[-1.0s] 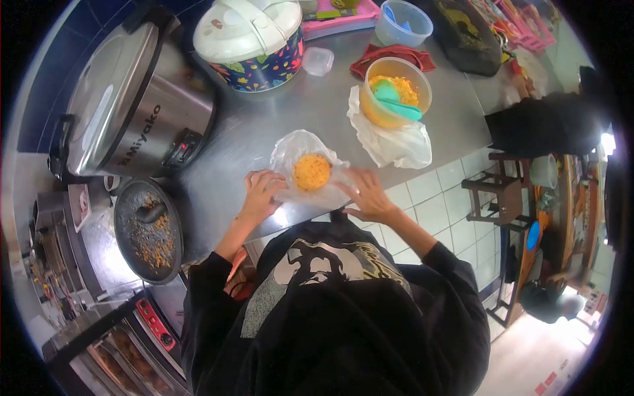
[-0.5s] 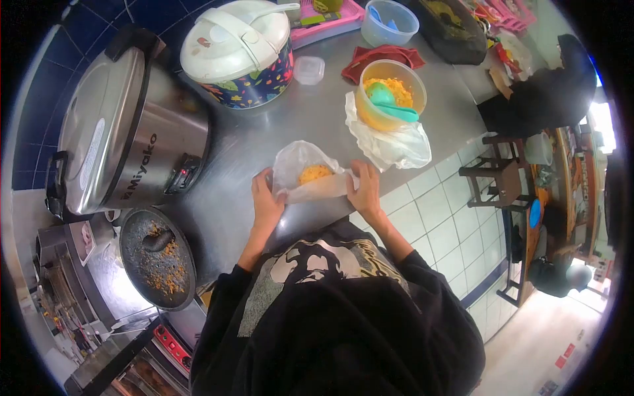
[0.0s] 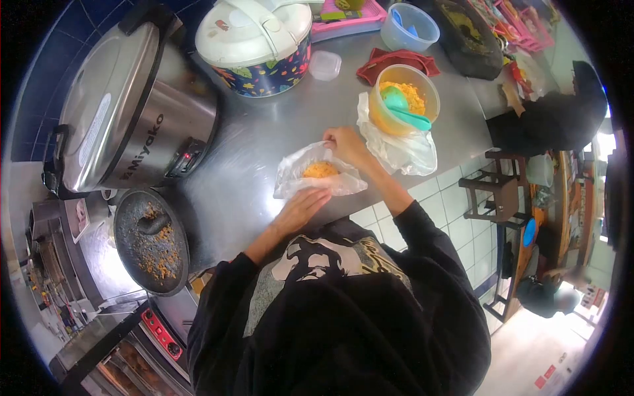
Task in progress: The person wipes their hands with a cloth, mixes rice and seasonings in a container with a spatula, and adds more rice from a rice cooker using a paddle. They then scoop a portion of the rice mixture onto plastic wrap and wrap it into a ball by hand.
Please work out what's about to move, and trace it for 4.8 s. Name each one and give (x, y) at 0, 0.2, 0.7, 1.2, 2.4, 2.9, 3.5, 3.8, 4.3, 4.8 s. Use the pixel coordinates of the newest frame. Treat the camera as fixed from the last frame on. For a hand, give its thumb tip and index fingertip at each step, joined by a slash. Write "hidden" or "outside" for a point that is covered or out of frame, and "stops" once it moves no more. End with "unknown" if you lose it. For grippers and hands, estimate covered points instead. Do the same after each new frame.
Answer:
white wrapper with rice portion: (317, 172) (318, 166) (326, 165) (325, 164) (332, 171) (337, 174) (329, 172) stops
left hand: (317, 209)/(327, 198) (320, 199)/(330, 187) (322, 195)/(331, 181) (323, 189)/(333, 177) (329, 178)/(335, 170) (328, 180)/(334, 171) (306, 165)/(306, 150) (305, 166)/(309, 157) (298, 183)/(306, 174) (306, 168)/(312, 160)
right hand: (324, 147)/(326, 140) (327, 147)/(326, 139) (354, 150)/(345, 135) (339, 153)/(340, 149) (345, 195)/(342, 180) (386, 186)/(387, 182) (353, 179)/(360, 170) (349, 183)/(351, 176) (350, 200)/(347, 189) (350, 177)/(353, 169)

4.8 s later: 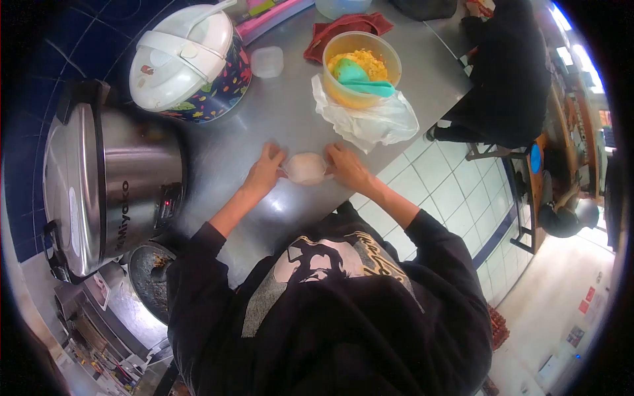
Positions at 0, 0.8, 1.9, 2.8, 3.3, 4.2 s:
white wrapper with rice portion: (305, 168) (328, 154) (270, 162) stops
white wrapping sheet: (373, 123) (373, 123) (373, 123) (389, 121) (384, 124) (390, 112)
teal plastic scoop: (360, 80) (360, 80) (360, 80) (360, 80) (360, 80) (350, 56)
left hand: (282, 173)/(286, 163) (309, 174)/(303, 159) (265, 155)/(257, 160) (361, 127)/(342, 113) (356, 140)/(339, 117) (388, 98)/(329, 62)
right hand: (328, 167)/(329, 159) (343, 122)/(320, 129) (270, 151)/(285, 142) (412, 132)/(415, 115) (411, 118)/(414, 114) (382, 50)/(361, 42)

